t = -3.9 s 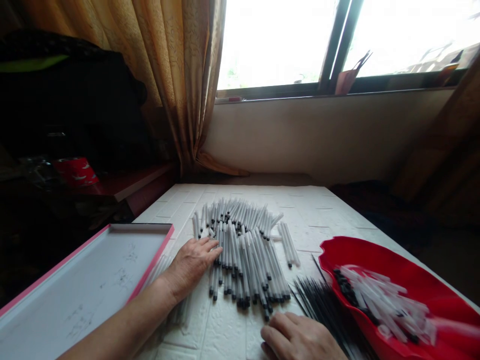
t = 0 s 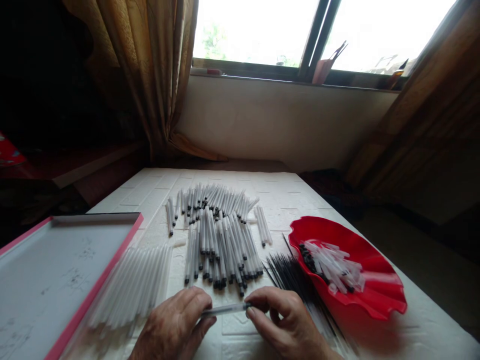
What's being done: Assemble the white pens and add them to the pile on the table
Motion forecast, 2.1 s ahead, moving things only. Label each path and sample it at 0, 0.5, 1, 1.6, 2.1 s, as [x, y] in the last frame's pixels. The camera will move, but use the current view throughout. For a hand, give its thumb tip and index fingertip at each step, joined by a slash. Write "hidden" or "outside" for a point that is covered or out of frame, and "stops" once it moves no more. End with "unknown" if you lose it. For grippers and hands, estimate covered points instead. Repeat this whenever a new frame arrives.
left hand: [213, 317]/[211, 312] [212, 316]/[212, 311] [215, 316]/[216, 306] [216, 320]/[217, 303] [218, 321]/[221, 311]
right hand: [250, 310]/[245, 314] [252, 306]/[247, 309] [255, 306]/[248, 311] [338, 258]/[329, 252] [256, 315]/[247, 303]

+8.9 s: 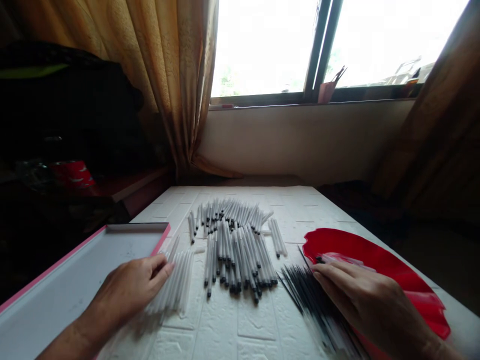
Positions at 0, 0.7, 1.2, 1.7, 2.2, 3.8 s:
right hand: [325, 274]/[315, 271] [310, 283]/[302, 282] [304, 293]/[297, 293] [305, 299]/[297, 308] [360, 251]/[348, 247] [258, 308]/[249, 336]

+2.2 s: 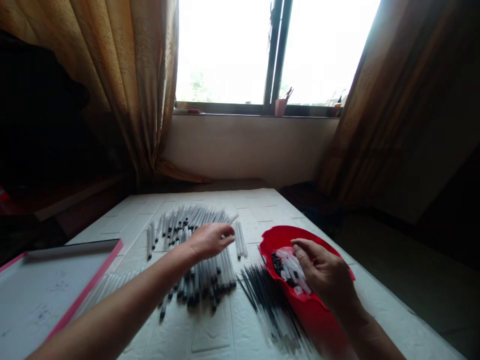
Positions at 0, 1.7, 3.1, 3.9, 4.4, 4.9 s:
translucent white pen: hidden [183, 305] [188, 316] [188, 310] stops
left hand: [235, 242]/[233, 235] [194, 309]/[191, 310] [176, 329]/[174, 323] [174, 318]/[174, 320] [173, 320]/[173, 320] [173, 326]/[175, 315]
right hand: [298, 245]/[291, 242] [209, 318]/[203, 351] [220, 297]/[213, 299] [218, 296]/[213, 296] [218, 296]/[213, 295] [221, 294]/[215, 294]

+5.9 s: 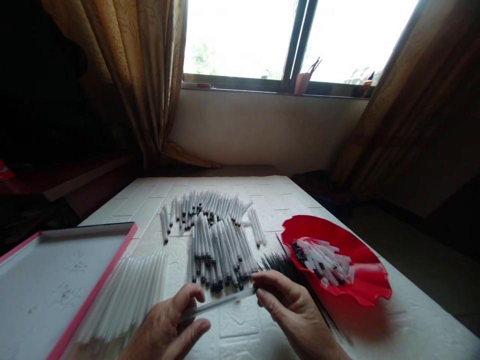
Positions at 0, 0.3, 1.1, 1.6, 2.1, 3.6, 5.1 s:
translucent white pen: [219, 302] [221, 299] [226, 309] [225, 308] [211, 290] [199, 301] outside
left hand: [206, 313]/[205, 304] [204, 306]/[199, 323] [207, 313]/[205, 329] [207, 315]/[205, 330] [204, 301]/[202, 305] [204, 318]/[208, 334] unknown
right hand: [256, 288]/[250, 279] [261, 286]/[259, 287] [289, 276]/[277, 275] [282, 284]/[278, 293] [319, 310]/[305, 305] [216, 356]/[237, 348] outside

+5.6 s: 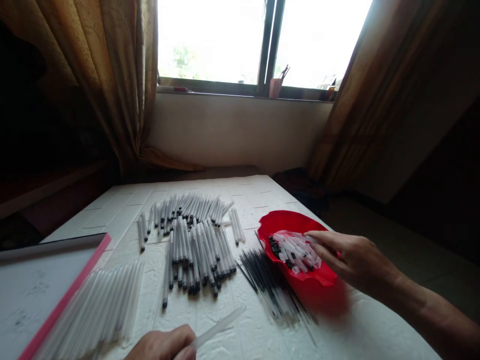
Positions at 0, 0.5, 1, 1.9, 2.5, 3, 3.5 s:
translucent white pen: [212, 332] [194, 307] hidden hidden hidden hidden hidden
right hand: [314, 242]/[300, 239] [303, 260]/[292, 257] [247, 310]/[240, 317] [242, 302]/[238, 307] [246, 296]/[244, 306] [248, 300]/[247, 313] [242, 317]/[242, 333]

